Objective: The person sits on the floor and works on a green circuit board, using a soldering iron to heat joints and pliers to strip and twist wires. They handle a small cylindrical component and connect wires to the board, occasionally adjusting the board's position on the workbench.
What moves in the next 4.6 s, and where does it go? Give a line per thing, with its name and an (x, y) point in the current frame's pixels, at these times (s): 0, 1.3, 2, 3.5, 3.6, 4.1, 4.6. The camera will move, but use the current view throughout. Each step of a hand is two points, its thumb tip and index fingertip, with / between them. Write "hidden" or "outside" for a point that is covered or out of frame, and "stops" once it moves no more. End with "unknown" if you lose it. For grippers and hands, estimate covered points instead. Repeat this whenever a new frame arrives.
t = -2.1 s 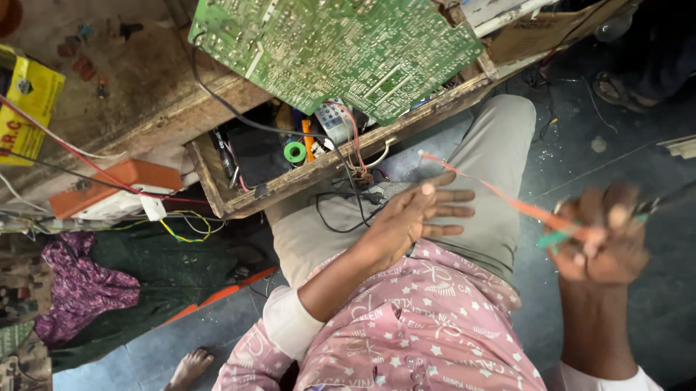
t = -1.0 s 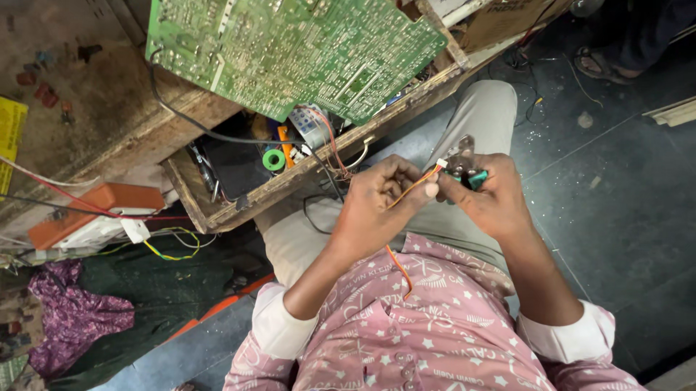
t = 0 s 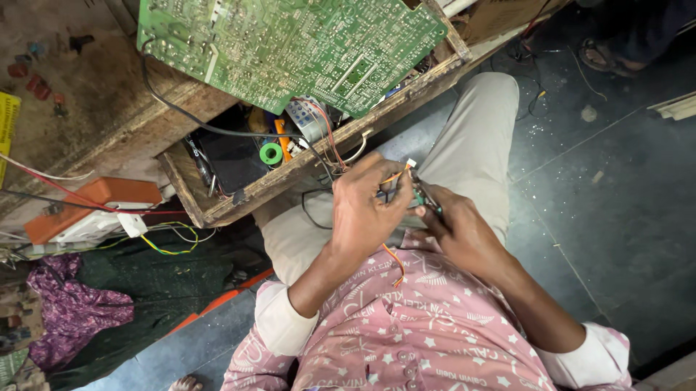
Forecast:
orange multicolored ribbon wire: (384, 185) (385, 189) (385, 193) (376, 200) (375, 201) (370, 210) (370, 215)
green-handled wire cutters: (425, 199) (423, 196) (421, 199) (425, 207) (426, 209) (425, 212) (425, 215)
left hand: (406, 176)/(403, 169) (403, 185)/(398, 179) (403, 185)/(400, 174) (404, 192)/(400, 190) (404, 196)/(398, 193) (398, 206)/(395, 203) (396, 211)/(390, 209)
right hand: (421, 210)/(411, 186) (419, 205)/(407, 188) (414, 205)/(417, 196) (410, 213)/(411, 218) (409, 215)/(413, 223) (412, 219)/(423, 216) (414, 221)/(433, 226)

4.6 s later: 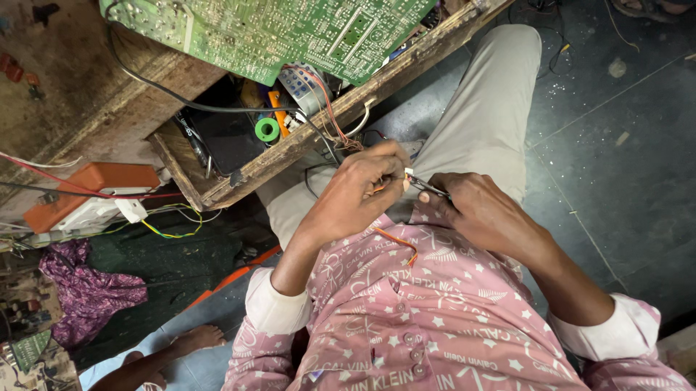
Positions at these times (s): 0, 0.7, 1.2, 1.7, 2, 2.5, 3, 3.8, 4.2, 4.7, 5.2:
orange multicolored ribbon wire: (373, 192) (376, 188) (369, 179) (369, 166) (379, 180) (395, 166) (391, 173) (391, 174) (390, 173) (379, 192) (368, 178)
green-handled wire cutters: (433, 190) (453, 191) (527, 80) outside outside stops
left hand: (401, 187)/(395, 185) (407, 186)/(409, 177) (383, 147)/(390, 132) (393, 135)/(394, 131) (402, 137)/(408, 131) (412, 139)/(424, 145) (409, 137)/(414, 138) (407, 136)/(407, 134) (426, 160)/(427, 157) (412, 193)/(409, 197) (403, 167)/(404, 164)
right hand: (421, 197)/(442, 200) (438, 193)/(451, 190) (537, 105)/(515, 41) outside (468, 82)/(459, 79) (446, 128)/(436, 128) (438, 135)/(430, 129) (434, 142)/(433, 134) (437, 153)/(437, 149) (434, 199)/(437, 189) (449, 161)/(445, 149)

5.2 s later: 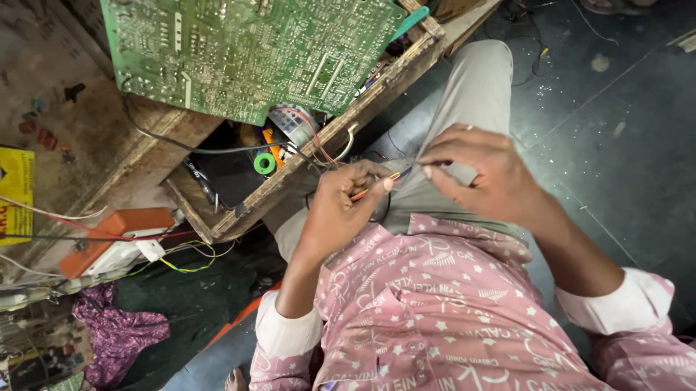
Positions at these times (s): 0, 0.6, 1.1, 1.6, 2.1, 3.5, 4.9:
orange multicolored ribbon wire: (359, 195) (375, 192) (381, 196) (386, 197) (384, 196) (372, 183) (381, 185)
left hand: (389, 182)/(390, 179) (396, 183)/(393, 178) (399, 194)/(387, 193) (404, 197)/(391, 194) (399, 187)/(396, 188) (392, 165)/(395, 166) (402, 182)/(387, 186)
right hand: (428, 171)/(423, 161) (415, 183)/(412, 169) (417, 215)/(405, 188) (419, 211)/(404, 188) (425, 201)/(411, 183) (413, 163)/(409, 153) (423, 206)/(410, 182)

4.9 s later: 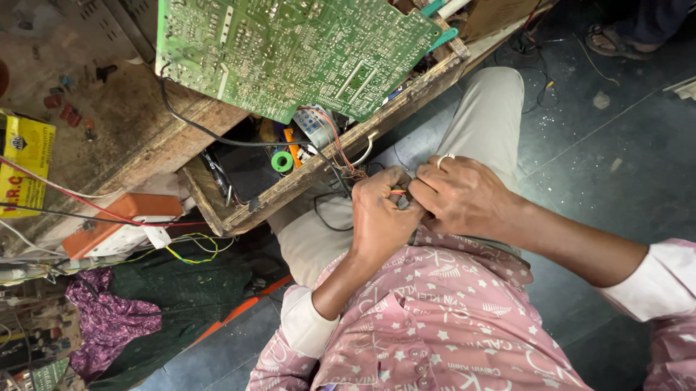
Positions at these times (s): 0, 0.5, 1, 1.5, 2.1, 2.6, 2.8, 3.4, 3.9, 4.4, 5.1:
left hand: (418, 191)/(403, 195) (415, 190)/(407, 190) (410, 173)/(410, 172) (411, 171)/(413, 173) (415, 171)/(417, 176) (417, 183)/(414, 186) (416, 188)/(409, 188) (398, 167)/(400, 169) (408, 173)/(409, 178) (411, 180)/(404, 190) (406, 178)/(404, 185)
right hand: (434, 218)/(424, 192) (431, 208)/(426, 188) (428, 174)/(424, 168) (427, 176)/(426, 167) (425, 180)/(425, 168) (423, 210)/(422, 186) (425, 207)/(424, 188) (426, 172)/(426, 165) (419, 181)/(420, 169) (417, 209)/(417, 183) (428, 198)/(429, 178)

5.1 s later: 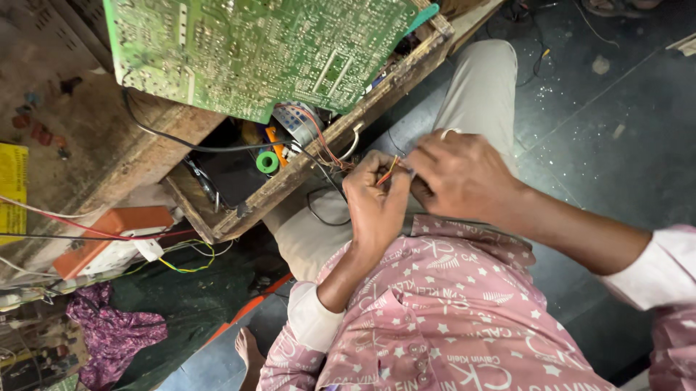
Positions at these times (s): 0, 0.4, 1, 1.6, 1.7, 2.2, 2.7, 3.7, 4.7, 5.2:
orange multicolored ribbon wire: (385, 178) (391, 183) (434, 162) (426, 182) (424, 182) (397, 177) (400, 167) (388, 174) (349, 197) (382, 167)
left hand: (398, 168)/(396, 175) (375, 151)/(377, 153) (404, 159)/(398, 154) (432, 161)/(428, 151) (426, 161)/(426, 153) (431, 168)/(430, 163) (417, 152)/(420, 151) (417, 157)/(413, 157) (415, 179)/(405, 172) (403, 141)/(403, 143)
right hand: (422, 186)/(422, 165) (419, 192)/(406, 185) (463, 140)/(464, 129) (431, 200)/(425, 192) (434, 204)/(424, 194) (442, 155)/(435, 146) (445, 151)/(437, 145) (435, 150)/(434, 138) (434, 178)/(427, 165) (428, 141)/(429, 129)

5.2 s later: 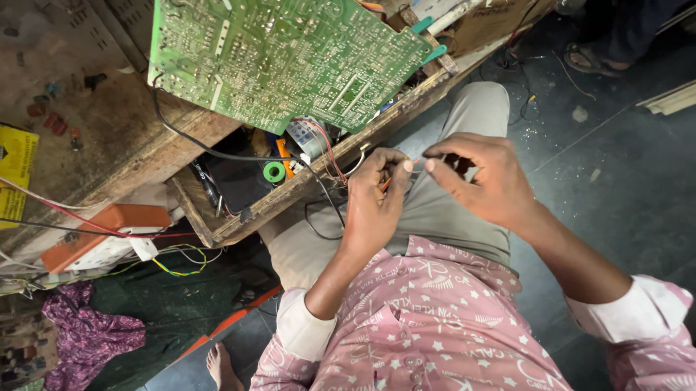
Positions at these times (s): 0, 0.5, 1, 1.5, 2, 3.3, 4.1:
orange multicolored ribbon wire: (385, 186) (388, 188) (381, 184) (381, 188) (376, 179) (386, 185) (391, 205)
left hand: (408, 163)/(406, 165) (395, 158)/(399, 160) (403, 161)/(402, 164) (405, 182)/(399, 182) (396, 168)/(393, 169) (402, 186)/(398, 182) (389, 158)/(394, 165)
right hand: (430, 165)/(432, 154) (417, 163)/(409, 164) (419, 167)/(416, 156) (417, 206)/(414, 179) (418, 179)/(432, 172) (416, 203)/(414, 182) (409, 170)/(409, 161)

